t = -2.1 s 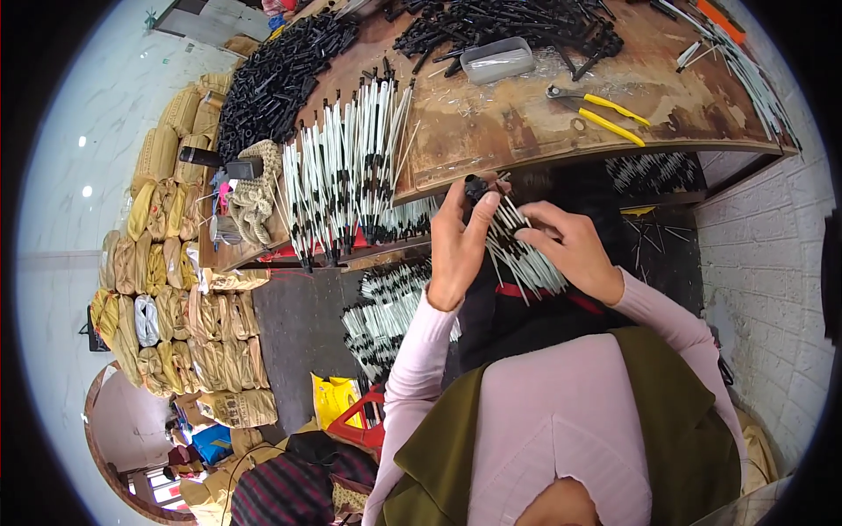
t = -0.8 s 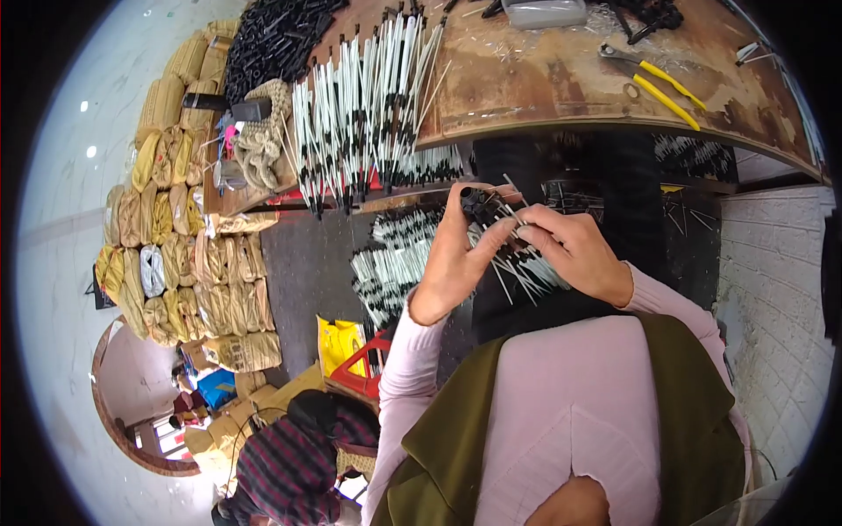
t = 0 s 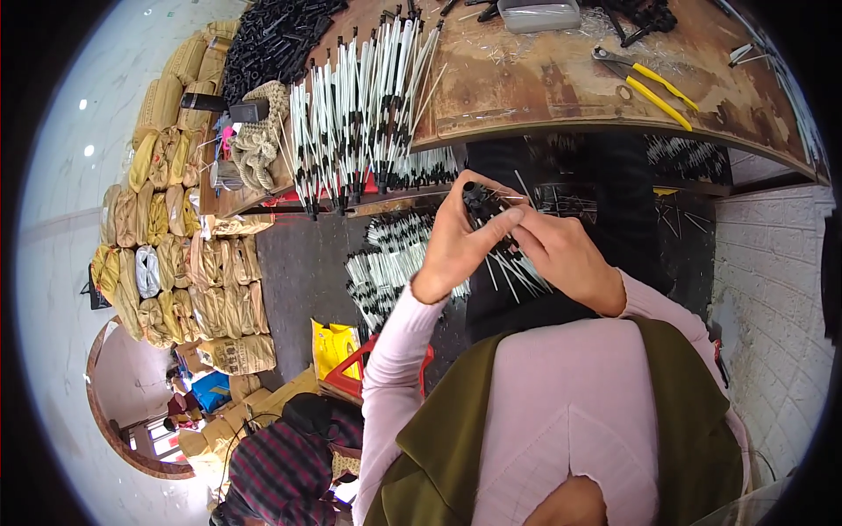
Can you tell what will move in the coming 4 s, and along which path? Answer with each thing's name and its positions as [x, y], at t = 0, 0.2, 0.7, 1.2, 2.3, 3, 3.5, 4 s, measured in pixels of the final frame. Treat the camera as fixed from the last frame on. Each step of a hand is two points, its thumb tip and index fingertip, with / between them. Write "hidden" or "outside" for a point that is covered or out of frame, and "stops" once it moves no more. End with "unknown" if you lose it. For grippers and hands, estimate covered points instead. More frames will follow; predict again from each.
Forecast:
bundle of white umbrella ribs with black fittings: [507, 243] [512, 242] [520, 234] [519, 242] [539, 240] [547, 260] [536, 247] [539, 239]
yellow-handled pliers: [643, 80] [643, 80] [643, 80] [643, 80] [618, 203] [633, 233] [616, 207] [616, 220]
left hand: [516, 213]/[510, 194] [518, 204]/[509, 196] [528, 202]/[524, 192] [527, 212]/[523, 198] [552, 228]/[541, 218] [559, 260]/[555, 239] [554, 242]/[540, 224] [548, 232]/[555, 197]
right hand: [515, 232]/[509, 216] [526, 233]/[521, 215] [540, 233]/[532, 217] [536, 244]/[532, 227] [621, 197]/[577, 164] [641, 234]/[598, 205] [623, 240]/[617, 188] [619, 244]/[615, 194]

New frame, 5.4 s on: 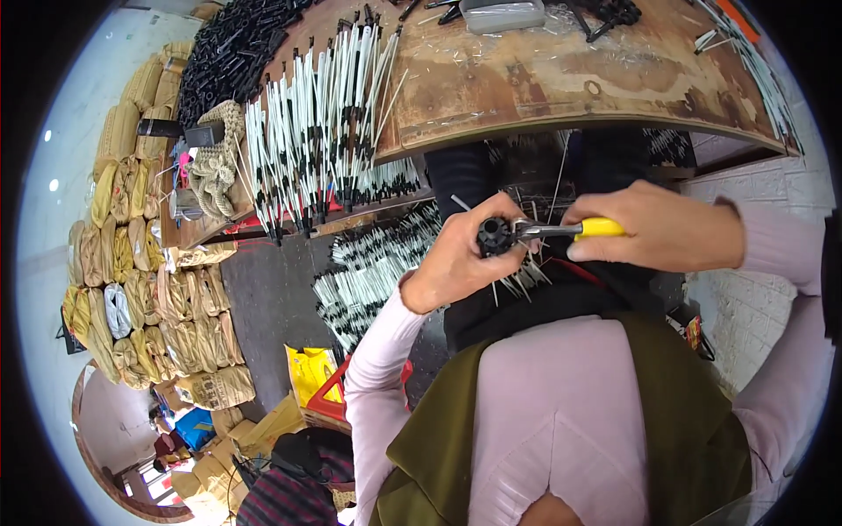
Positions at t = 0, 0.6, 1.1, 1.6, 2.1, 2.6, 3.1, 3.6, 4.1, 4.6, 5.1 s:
bundle of white umbrella ribs with black fittings: [507, 252] [507, 253] [506, 257] [501, 262] [500, 266] [490, 262] [505, 251] [505, 260] [513, 248] [511, 243] [509, 242]
yellow-handled pliers: [581, 229] [585, 253] [584, 257] [576, 263] [577, 263] [540, 268] [574, 248] [583, 257] [589, 243] [585, 229] [582, 232]
left hand: [519, 250]/[520, 233] [523, 264]/[530, 230] [523, 270]/[530, 231] [519, 276]/[530, 237] [517, 282]/[528, 245] [505, 282]/[516, 241] [520, 258]/[522, 228] [521, 261]/[525, 221] [528, 245]/[526, 205] [522, 245]/[524, 202] [523, 242]/[519, 186]
right hand: [587, 250]/[578, 231] [586, 267]/[564, 251] [597, 270]/[567, 236] [582, 271]/[563, 260] [582, 275]/[582, 276] [535, 277]/[528, 276] [580, 259]/[562, 233] [597, 279]/[588, 231] [608, 280]/[607, 233] [603, 259]/[595, 207] [601, 263]/[597, 220]

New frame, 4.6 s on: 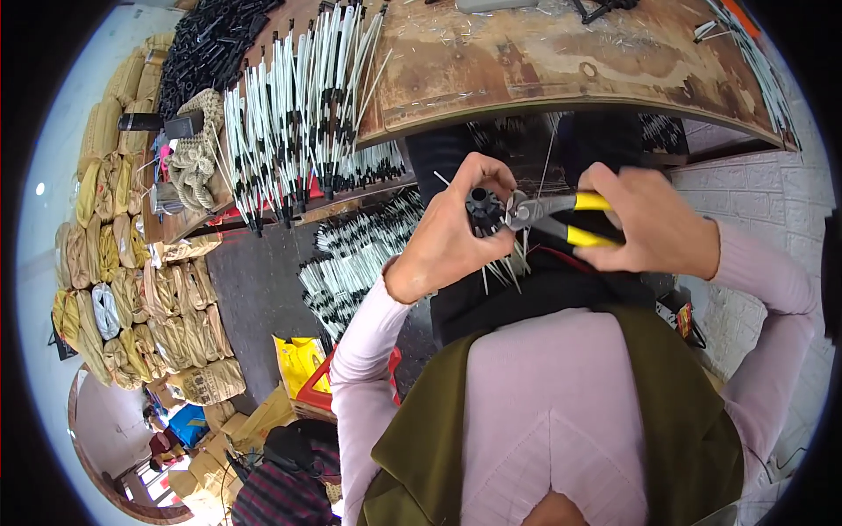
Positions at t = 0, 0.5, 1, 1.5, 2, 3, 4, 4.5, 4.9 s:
bundle of white umbrella ribs with black fittings: [497, 234] [495, 233] [488, 239] [483, 248] [492, 251] [520, 195] [539, 324] [542, 312] [543, 314]
yellow-handled pliers: [576, 218] [573, 221] [565, 207] [554, 239] [574, 243] [638, 57] stops
left hand: [509, 236]/[510, 191] [510, 233]/[504, 174] [505, 243]/[500, 190] [509, 256]/[497, 220] [519, 256]/[507, 218] [378, 174]/[394, 163] [516, 317]/[527, 292] [533, 299]/[542, 281] [530, 292]/[533, 288]
right hand: [595, 249]/[586, 195] [593, 253]/[588, 209] [572, 216]/[577, 177] [553, 255]/[564, 263] [570, 274]/[589, 259] [600, 228]/[595, 155] [557, 323]/[543, 300] [567, 328]/[562, 283] [569, 325]/[551, 306]

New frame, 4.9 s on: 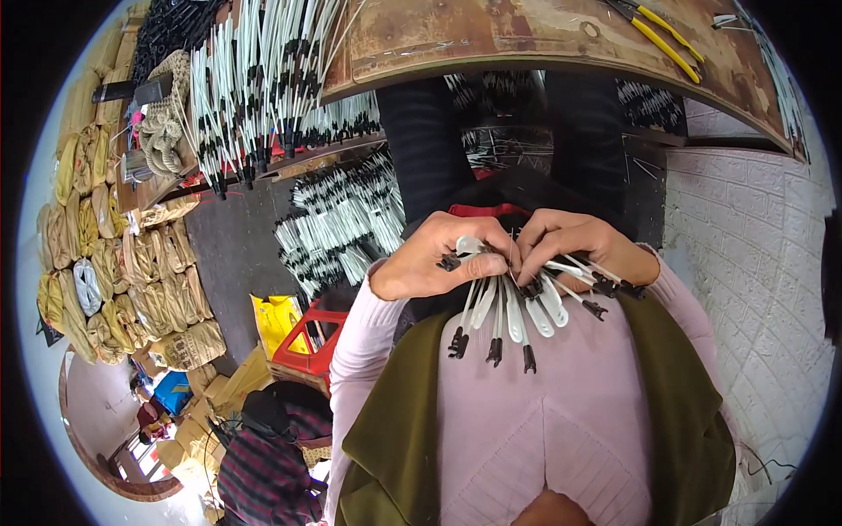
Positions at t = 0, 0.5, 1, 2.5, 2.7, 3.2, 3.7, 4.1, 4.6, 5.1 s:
bundle of white umbrella ribs with black fittings: [518, 289] [520, 273] [486, 166] [507, 221] [510, 202] [504, 218] [507, 254] [502, 256] [507, 254] [504, 262]
black plastic umbrella runner: outside outside outside outside outside outside [506, 205] [507, 224] [513, 225] [512, 232]
left hand: [505, 263]/[509, 259] [510, 257]/[512, 261] [444, 117]/[466, 116] [486, 248]/[494, 223] [480, 224]/[491, 202] [472, 246]/[482, 231] [496, 267]/[495, 244] [488, 272]/[491, 247] [494, 271]/[493, 246] [495, 270]/[493, 244]
right hand: [547, 304]/[528, 282] [555, 288]/[539, 266] [510, 141]/[485, 121] [522, 248]/[510, 219] [573, 212]/[543, 162] outside [512, 203]/[496, 200] [517, 203]/[513, 214] [525, 223]/[519, 211] [523, 228]/[522, 218]

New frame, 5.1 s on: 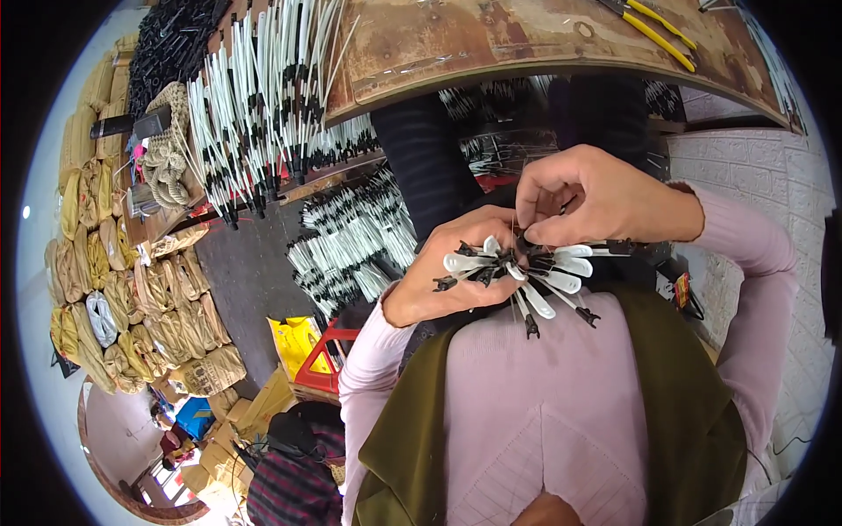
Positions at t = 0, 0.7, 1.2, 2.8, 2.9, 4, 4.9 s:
bundle of white umbrella ribs with black fittings: [522, 272] [512, 272] [510, 244] [517, 271] [517, 271] [540, 181] [511, 218]
black plastic umbrella runner: [528, 243] [541, 254] [513, 233] [519, 261] [518, 261] [542, 174] [501, 223]
left hand: [514, 281]/[509, 256] [515, 277]/[510, 245] [508, 261]/[505, 235] [504, 276]/[492, 237] [504, 274]/[493, 231] [519, 187]/[502, 155] [513, 245]/[506, 208]
right hand: [538, 238]/[537, 228] [540, 253]/[527, 248] [567, 287]/[527, 223] [537, 289]/[520, 240] [536, 288]/[517, 238] [541, 186]/[542, 148] [536, 211]/[524, 196]

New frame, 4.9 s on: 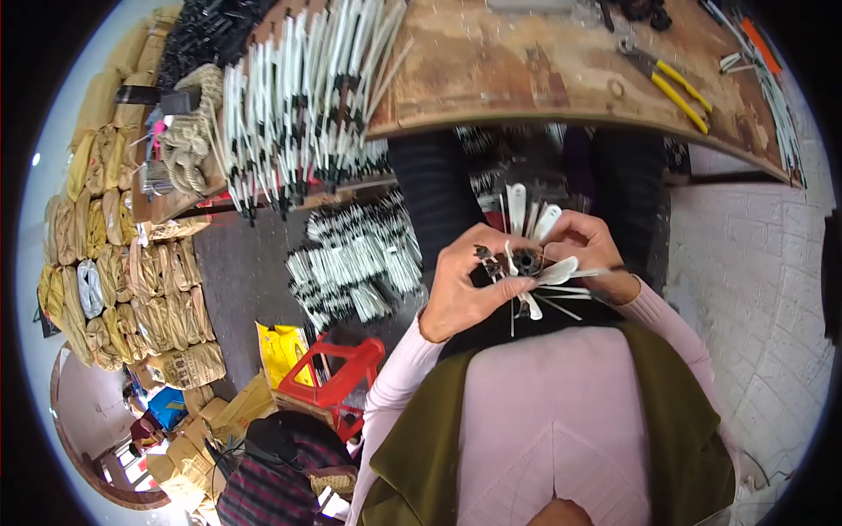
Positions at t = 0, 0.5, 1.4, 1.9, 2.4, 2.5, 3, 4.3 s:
bundle of white umbrella ribs with black fittings: [529, 256] [520, 267] [522, 238] [502, 288] [496, 294] [492, 287] [491, 286] [514, 270]
yellow-handled pliers: [667, 79] [667, 79] [655, 67] [578, 265] [575, 268] [567, 277] [549, 265] [585, 288]
black plastic umbrella runner: [526, 260] [514, 264] [511, 240] [487, 286] [484, 293] [479, 285] [480, 288] [501, 268]
left hand: [529, 282]/[527, 247] [520, 277]/[523, 254] [540, 244]/[531, 236] [528, 299]/[515, 255] [525, 313]/[513, 258] [522, 309]/[509, 256] [520, 313]/[512, 262] [531, 307]/[540, 250]
right hand: [551, 252]/[541, 237] [528, 275]/[525, 264] [663, 90]/[664, 73] [587, 269]/[562, 240] [581, 262]/[559, 234] [572, 275]/[551, 251] [555, 259]/[529, 232] [596, 329]/[592, 284]

